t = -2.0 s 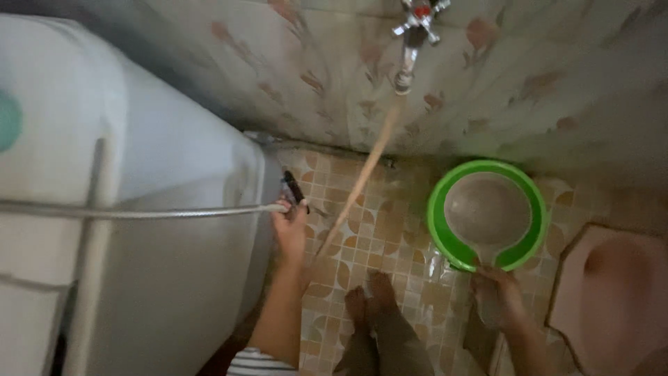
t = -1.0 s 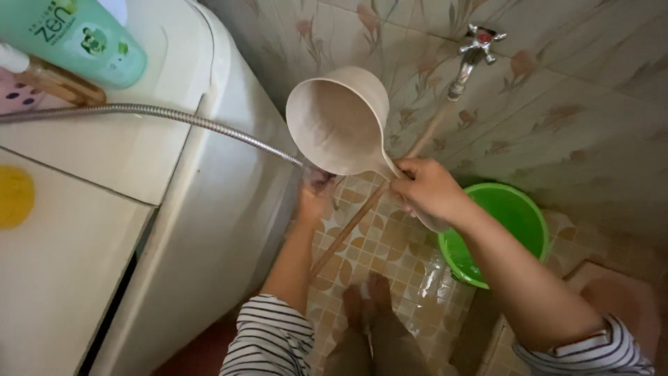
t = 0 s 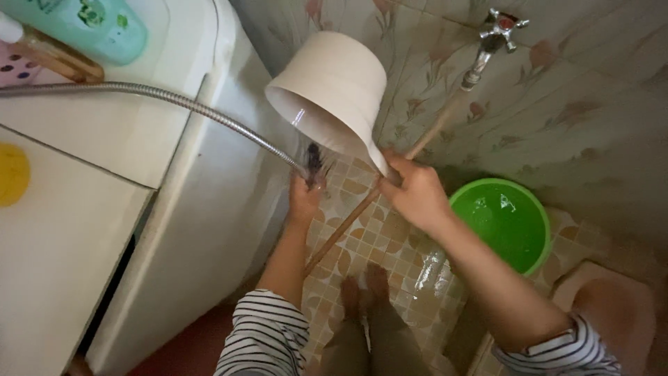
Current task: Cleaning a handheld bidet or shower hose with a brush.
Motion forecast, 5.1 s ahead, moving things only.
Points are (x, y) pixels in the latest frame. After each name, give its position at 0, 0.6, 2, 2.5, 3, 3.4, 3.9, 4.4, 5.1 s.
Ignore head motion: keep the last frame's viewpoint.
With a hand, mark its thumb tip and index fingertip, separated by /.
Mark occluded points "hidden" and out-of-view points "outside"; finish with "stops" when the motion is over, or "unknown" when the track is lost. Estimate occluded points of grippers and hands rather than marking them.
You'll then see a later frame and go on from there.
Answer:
white plastic water dipper: (330, 96) (359, 104) (493, 244) (449, 294) (449, 294) (449, 294) (449, 294) (449, 294) hidden
small black scrub brush: (314, 161) (315, 162) (344, 169) (327, 165) (331, 159) (320, 160) (323, 138) (246, 138) (263, 111)
metal shower hose with shower head: (240, 127) (246, 129) (279, 151) (265, 136) (243, 119) (212, 100) (164, 145) (133, 170) (155, 203)
left hand: (322, 180)/(318, 172) (322, 177)/(312, 172) (345, 182)/(336, 186) (329, 179)/(325, 183) (288, 169)/(297, 161) (282, 161)/(290, 150) (237, 163)/(268, 156) (204, 150)/(237, 125) (192, 162)/(221, 124)
right hand: (380, 181)/(383, 151) (375, 193)/(380, 181) (470, 247)/(474, 245) (335, 177)/(345, 152) (338, 156)/(341, 149) (337, 155)/(317, 152) (336, 132)/(330, 131) (247, 158)/(252, 113) (260, 124)/(263, 86)

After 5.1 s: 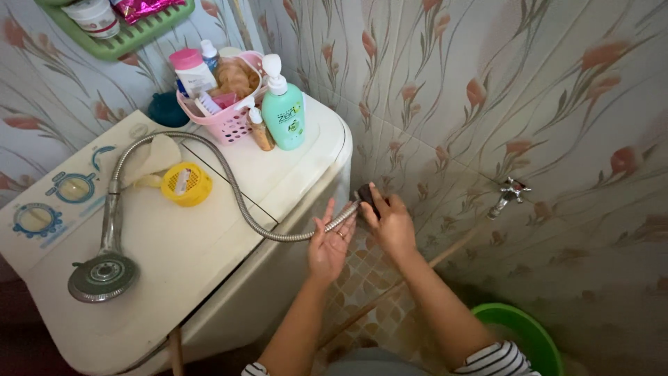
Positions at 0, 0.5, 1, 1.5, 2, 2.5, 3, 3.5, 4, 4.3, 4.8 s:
small black scrub brush: (367, 198) (364, 199) (362, 198) (355, 199) (325, 196) (319, 205) (321, 200) (323, 185) (310, 207) (327, 197) (324, 201)
metal shower hose with shower head: (277, 237) (275, 241) (269, 243) (263, 245) (260, 241) (264, 244) (262, 242) (254, 233) (245, 232) (246, 236) (257, 229)
left hand: (314, 218)/(334, 198) (311, 219)/(329, 199) (306, 220)/(321, 198) (298, 221)/(310, 198) (303, 219)/(301, 198) (304, 218)/(302, 198) (301, 218)/(299, 196) (294, 202)/(294, 181) (273, 196)/(278, 173) (275, 195)/(283, 171) (297, 200)/(304, 178)
right hand: (363, 206)/(373, 184) (361, 205)/(369, 183) (358, 205)/(365, 184) (351, 205)/(358, 184) (322, 205)/(328, 182) (317, 214)/(322, 189) (319, 211)/(323, 183) (320, 195)/(325, 169) (307, 220)/(310, 191) (326, 205)/(330, 179) (320, 210)/(325, 183)

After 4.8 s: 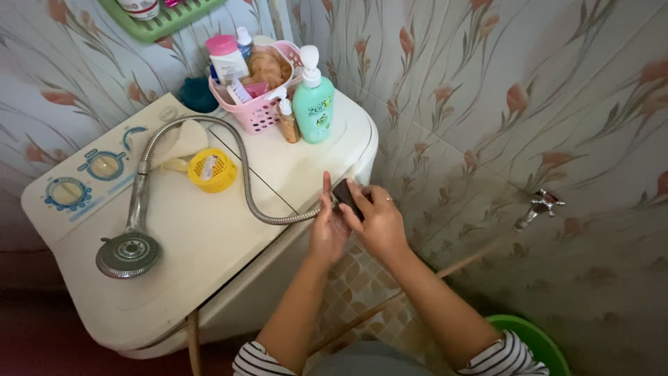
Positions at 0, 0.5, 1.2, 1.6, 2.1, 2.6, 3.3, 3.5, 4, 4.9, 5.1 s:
small black scrub brush: (347, 198) (357, 189) (365, 184) (376, 198) (369, 200) (373, 210) (398, 194) (368, 202) (352, 205) (358, 206) (349, 186)
left hand: (319, 195)/(327, 174) (322, 199)/(331, 178) (324, 195)/(335, 173) (319, 192)/(334, 170) (318, 191)/(334, 169) (320, 195)/(338, 178) (320, 198)/(348, 192) (325, 201)/(346, 190) (330, 208)/(341, 191) (332, 206)/(332, 185) (337, 207)/(334, 188)
right hand: (342, 208)/(350, 180) (353, 197)/(361, 174) (361, 192)/(371, 168) (371, 205)/(381, 180) (363, 210)/(374, 185) (368, 220)/(377, 196) (412, 184)/(399, 184) (367, 206)/(370, 192) (345, 213)/(355, 188) (353, 217)/(362, 189) (344, 196)/(354, 169)

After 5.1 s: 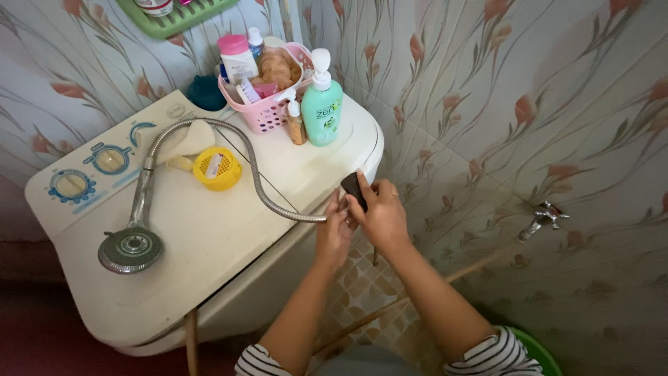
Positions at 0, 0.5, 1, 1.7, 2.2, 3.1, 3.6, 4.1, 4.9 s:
small black scrub brush: (354, 190) (358, 191) (360, 206) (365, 213) (366, 199) (368, 190) (358, 190) (365, 193) (371, 194)
left hand: (341, 211)/(338, 191) (338, 207)/(336, 189) (329, 202)/(327, 180) (337, 208)/(333, 189) (338, 210)/(333, 191) (333, 210)/(329, 188) (333, 208)/(331, 187) (335, 210)/(332, 187) (329, 204)/(324, 183)
right hand: (349, 200)/(359, 173) (353, 199)/(363, 173) (354, 216)/(364, 189) (359, 223)/(369, 196) (360, 208)/(373, 183) (361, 198)/(374, 175) (355, 198)/(365, 176) (361, 201)/(372, 181) (366, 198)/(377, 180)

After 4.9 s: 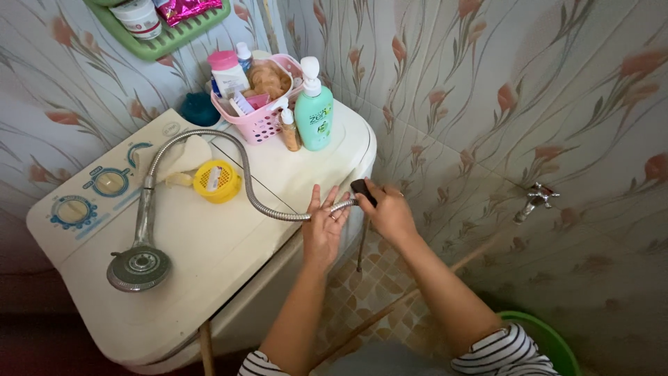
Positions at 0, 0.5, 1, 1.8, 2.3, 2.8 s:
small black scrub brush: (363, 192) (356, 194) (358, 191) (340, 200) stops
left hand: (323, 206)/(317, 186) (323, 206)/(319, 187) (304, 201)/(323, 185) (319, 206)/(322, 185) (320, 207)/(321, 187) (311, 208)/(319, 188)
right hand: (358, 197)/(368, 179) (349, 201)/(358, 179) (353, 200)/(361, 177) (336, 209)/(344, 183) (334, 211)/(342, 184) (332, 213)/(339, 186)

